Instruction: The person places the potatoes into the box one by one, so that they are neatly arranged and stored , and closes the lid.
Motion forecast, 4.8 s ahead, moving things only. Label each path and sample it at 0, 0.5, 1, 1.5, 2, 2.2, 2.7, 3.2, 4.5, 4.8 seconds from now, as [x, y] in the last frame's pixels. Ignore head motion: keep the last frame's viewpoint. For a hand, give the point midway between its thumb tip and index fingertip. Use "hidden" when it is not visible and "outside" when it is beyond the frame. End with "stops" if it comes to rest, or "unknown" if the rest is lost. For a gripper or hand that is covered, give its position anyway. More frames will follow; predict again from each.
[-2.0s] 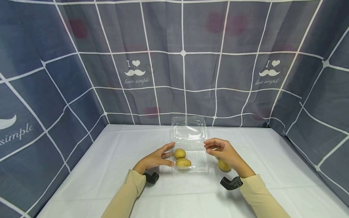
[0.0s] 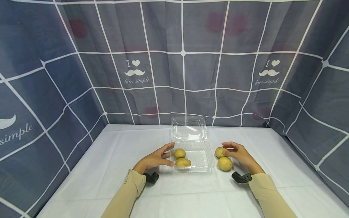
round yellow potato: [221, 153] [221, 153] [222, 153] [221, 152] [222, 150] [223, 149] [225, 148] [224, 145] [214, 147] [211, 146]
right hand: [223, 150] [222, 152] [223, 152] [223, 151] [223, 149] [224, 149] [226, 147] [225, 144] [215, 146] [212, 146]

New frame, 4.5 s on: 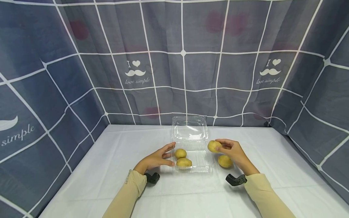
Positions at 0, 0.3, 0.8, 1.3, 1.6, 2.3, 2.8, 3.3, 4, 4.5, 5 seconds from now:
round yellow potato: [214, 147] [212, 146] [208, 146] [203, 146] [202, 146] [199, 147] [195, 148] [194, 150] [194, 152] stops
right hand: [216, 146] [213, 146] [208, 145] [203, 145] [202, 146] [198, 146] [194, 148] [194, 150] [193, 152] [194, 151] [197, 149]

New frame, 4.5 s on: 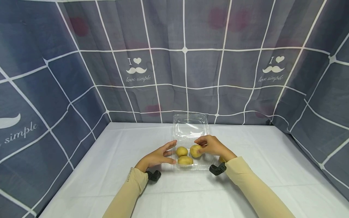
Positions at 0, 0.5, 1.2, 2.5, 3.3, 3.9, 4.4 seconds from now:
right hand: [196, 149] [198, 148] [206, 147] [224, 150] [226, 156] stops

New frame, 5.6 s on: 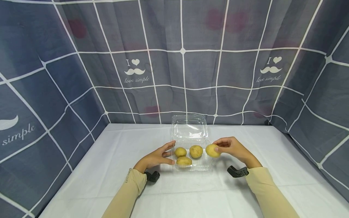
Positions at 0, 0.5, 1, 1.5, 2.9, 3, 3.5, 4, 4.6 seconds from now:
oval yellow potato: [213, 151] [207, 152] [202, 154] [201, 156] [203, 159] stops
right hand: [214, 149] [207, 150] [202, 152] [200, 155] [203, 151] [203, 151] [206, 146] [208, 142] [208, 136]

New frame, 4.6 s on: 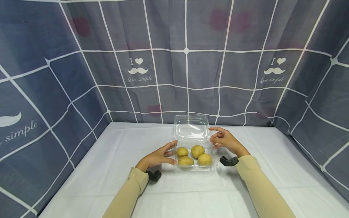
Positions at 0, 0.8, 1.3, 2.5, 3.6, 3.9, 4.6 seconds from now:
clear plastic box's hinged lid: [191, 127] [191, 127] [192, 126] [193, 125] [194, 130] [194, 132] [195, 137]
right hand: [210, 136] [209, 135] [209, 136] [212, 138] [213, 141] [213, 143] [215, 145]

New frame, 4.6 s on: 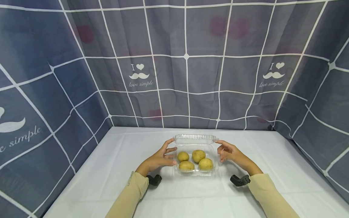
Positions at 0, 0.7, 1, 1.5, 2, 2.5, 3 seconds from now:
clear plastic box's hinged lid: [195, 140] [195, 147] [195, 150] [195, 152] [195, 155] [195, 157] hidden
left hand: [175, 152] [172, 148] [173, 149] [175, 154] [175, 158] [175, 160] unknown
right hand: [216, 149] [217, 148] [216, 150] [215, 155] [214, 158] [214, 159] unknown

